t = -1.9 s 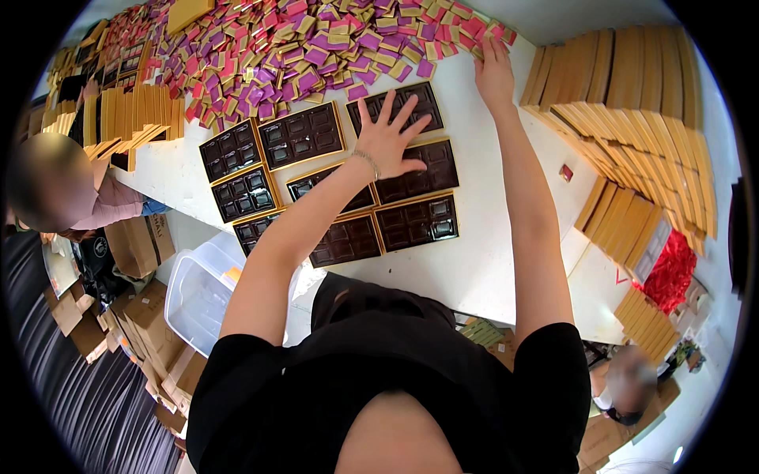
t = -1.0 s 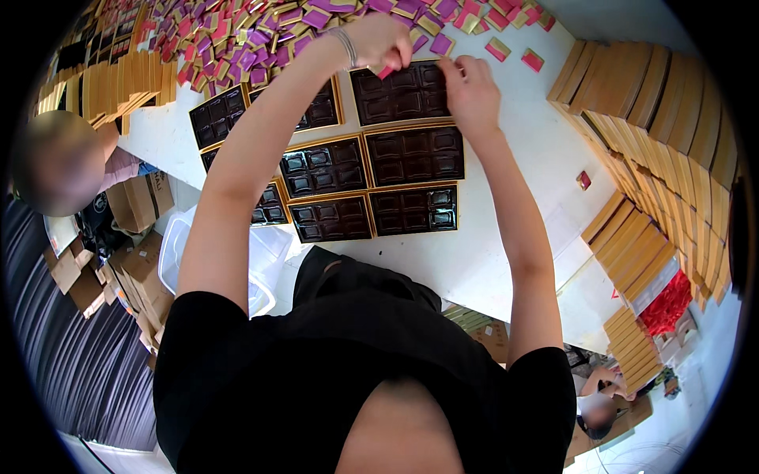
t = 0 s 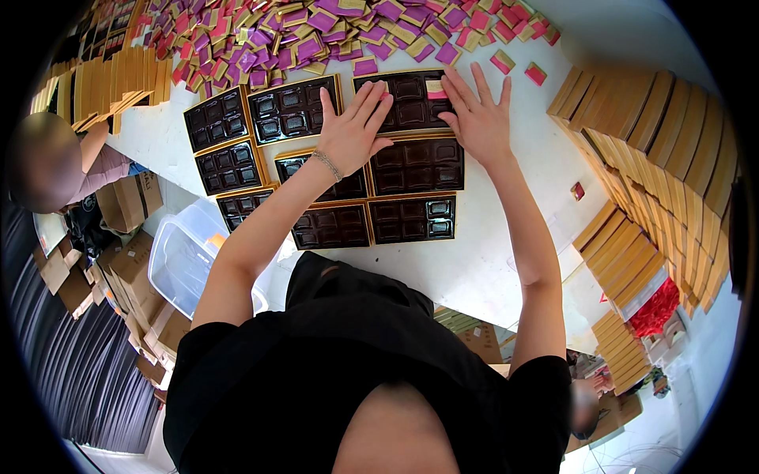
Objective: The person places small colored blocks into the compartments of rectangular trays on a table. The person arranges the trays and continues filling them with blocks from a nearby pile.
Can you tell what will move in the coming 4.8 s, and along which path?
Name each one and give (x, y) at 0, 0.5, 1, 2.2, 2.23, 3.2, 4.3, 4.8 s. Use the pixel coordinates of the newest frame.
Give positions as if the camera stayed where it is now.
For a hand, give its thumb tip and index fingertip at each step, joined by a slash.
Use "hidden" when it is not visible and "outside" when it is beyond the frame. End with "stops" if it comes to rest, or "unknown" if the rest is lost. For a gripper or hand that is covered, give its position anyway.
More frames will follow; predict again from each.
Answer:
pink and gold block: hidden (486, 25) (415, 71) (408, 88) stops
pink and gold block: (503, 62) (501, 61) (439, 149) (447, 156) stops
pink and gold block: (535, 73) (535, 73) (535, 73) (517, 106) (516, 109) (417, 157) stops
pink and gold block: hidden hidden hidden (499, 58) (500, 65) (391, 144) hidden (388, 159)
pink and gold block: hidden hidden hidden hidden hidden (503, 98) (503, 92) (394, 187)
pink and gold block: hidden hidden hidden (518, 72) (518, 72) (518, 72) (512, 100) (456, 196)
left hand: (388, 140)/(390, 96) (472, 39)/(479, 36) (431, 76)/(425, 65) (486, 67)/(504, 54) (485, 73)/(508, 60) (385, 188)/(392, 157) (489, 98)/(490, 78) (390, 185)/(390, 172)
right hand: (443, 111)/(447, 77) (490, 74)/(490, 58) (454, 157)/(444, 142) (522, 103)/(519, 94) (523, 106)/(520, 97) (412, 186)/(419, 159) (511, 107)/(516, 94) (473, 195)/(467, 182)

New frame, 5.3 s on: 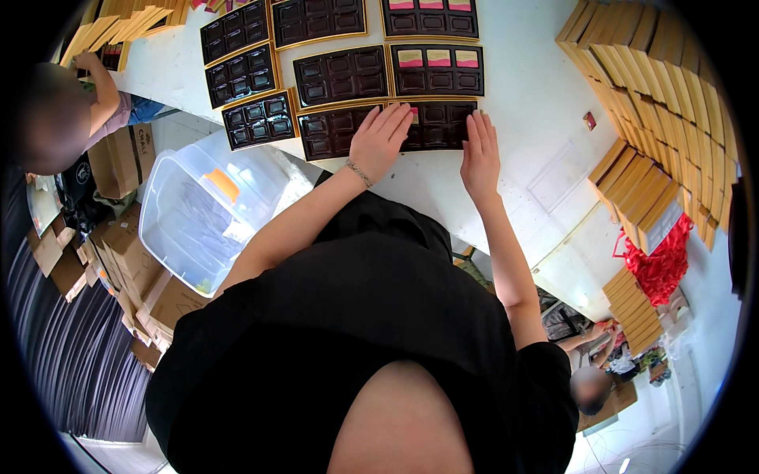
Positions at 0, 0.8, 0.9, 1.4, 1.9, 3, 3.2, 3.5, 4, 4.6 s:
pink and gold block: (473, 105) (464, 109) (459, 107) (462, 115) (465, 121) stops
pink and gold block: hidden hidden hidden hidden hidden outside (512, 4) outside (380, 10) outside
pink and gold block: hidden hidden hidden hidden hidden hidden hidden (529, 14) (399, 23) hidden
left hand: (402, 133)/(410, 112) (405, 113)/(405, 99) (404, 115)/(403, 99) (410, 142)/(411, 106) (420, 134)/(420, 86) (490, 9)/outside (501, 5)/outside outside (380, 13)/(377, 3) (347, 6)/outside
right hand: (471, 138)/(469, 116) (472, 124)/(471, 109) (463, 129)/(463, 110) (447, 142)/(462, 116) (509, 64)/(526, 47) (514, 19)/outside (510, 16)/outside (521, 15)/(528, 1) (395, 8)/(400, 8) (483, 18)/(488, 6)

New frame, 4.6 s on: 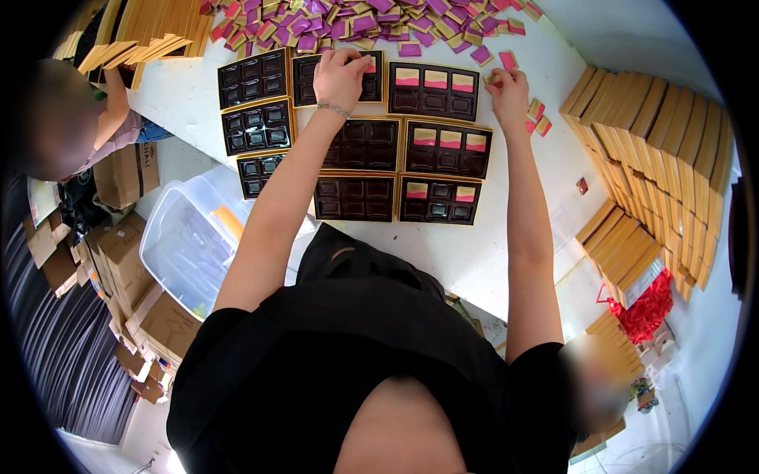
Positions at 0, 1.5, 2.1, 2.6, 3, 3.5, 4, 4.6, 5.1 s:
pink and gold block: (495, 81) (436, 187) (442, 191) stops
pink and gold block: (504, 114) (504, 114) (504, 114) (504, 114) (516, 105) (343, 127) (359, 131) (357, 126) (351, 133)
pink and gold block: hidden hidden hidden (529, 137) (524, 150) (458, 157) (377, 133) stops
pink and gold block: hidden (519, 101) (519, 101) (519, 101) (519, 101) (519, 101) (519, 101) (513, 98) (521, 128)
pink and gold block: hidden (535, 106) (535, 106) (535, 106) (535, 106) (535, 106) (535, 106) (531, 122) (528, 136)
left hand: (364, 67)/(369, 60) (383, 196)/(388, 180) (381, 208)/(386, 187) (428, 180)/(438, 164) (503, 113)/(509, 100) (346, 129)/(345, 113) (364, 141)/(368, 116) (365, 167)/(360, 126) (416, 159)/(409, 119)
right hand: (491, 84)/(497, 71) (441, 197)/(438, 182) (439, 206)/(444, 186) (521, 139)/(534, 129) (515, 161)/(525, 148) (465, 162)/(462, 151) (384, 157)/(386, 131) (510, 106)/(526, 91) (528, 134)/(536, 128)

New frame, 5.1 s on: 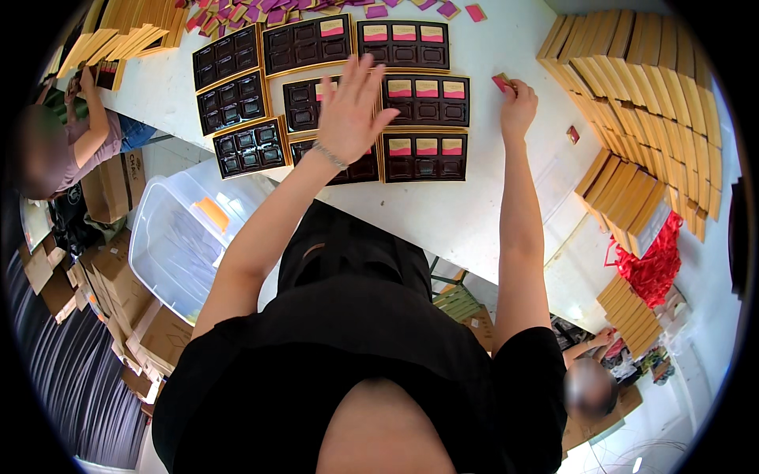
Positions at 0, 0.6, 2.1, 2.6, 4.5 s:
pink and gold block: (502, 82) (418, 78) (334, 149) stops
pink and gold block: (509, 87) (438, 105) (310, 150) (315, 148) (307, 156)
pink and gold block: (492, 79) (482, 100) (482, 100) (493, 108) hidden
left hand: (392, 108)/(380, 66) (401, 82)/(410, 68) (341, 198)/(335, 151) (341, 187)/(344, 148) (289, 67)/(283, 50)
right hand: (509, 87)/(516, 79) (442, 86)/(424, 87) (472, 125)/(477, 116) (486, 108)/(497, 97) (321, 58)/(317, 54)

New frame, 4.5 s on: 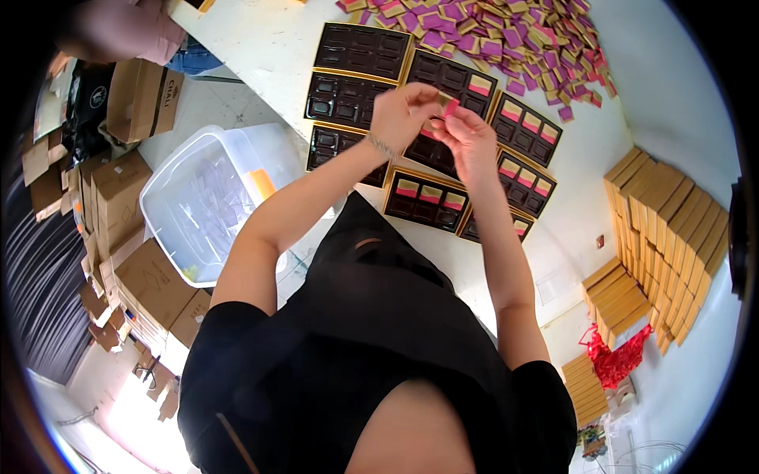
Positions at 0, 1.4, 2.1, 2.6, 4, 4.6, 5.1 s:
pink and gold block: (446, 104) (384, 46) stops
pink and gold block: hidden outside (341, 39) hidden (336, 39) stops
pink and gold block: hidden (439, 3) (364, 39) (365, 20) (356, 42) stops
pink and gold block: hidden hidden hidden hidden (330, 1) (331, 92) (326, 90)
left hand: (435, 108)/(431, 84) outside (337, 37)/(338, 28) (367, 40)/(356, 25) (339, 11)/outside (333, 87)/(317, 77) (321, 84)/(307, 77)
right hand: (463, 113)/(457, 104) outside (364, 31)/(370, 33) (388, 25)/(380, 17) (367, 62)/(364, 45) (394, 19)/(389, 6) (390, 8)/(378, 3)

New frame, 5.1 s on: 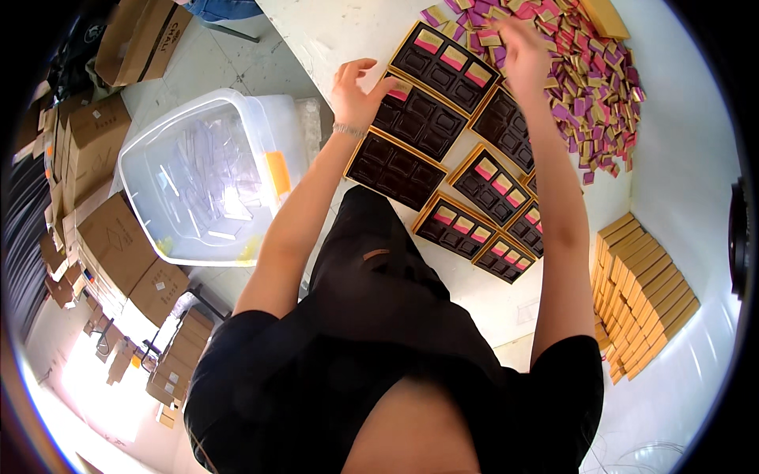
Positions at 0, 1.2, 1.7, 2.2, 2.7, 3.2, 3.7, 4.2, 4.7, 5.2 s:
pink and gold block: (496, 24) (420, 104) (426, 108) stops
pink and gold block: hidden hidden (520, 12) (450, 125) stops
pink and gold block: hidden hidden hidden hidden hidden outside (436, 18) (375, 145) stops
pink and gold block: hidden hidden hidden hidden hidden (526, 15) (489, 67) (437, 141) (395, 165) (399, 160)
left hand: (395, 81)/(379, 65) (410, 128)/(409, 89) (409, 129)/(408, 89) (407, 128)/(422, 101) (407, 130)/(422, 103) outside (450, 21)/(450, 8) (373, 146)/(379, 139) (378, 153)/(389, 140) (380, 152)/(392, 140)
right hand: (500, 38)/(492, 28) (417, 138)/(423, 107) (517, 10)/outside (459, 117)/(461, 112) (428, 156)/(441, 124) (532, 26)/(529, 14) (539, 30)/(536, 14) (450, 135)/(453, 132) (408, 167)/(411, 159) (400, 185)/(396, 163)

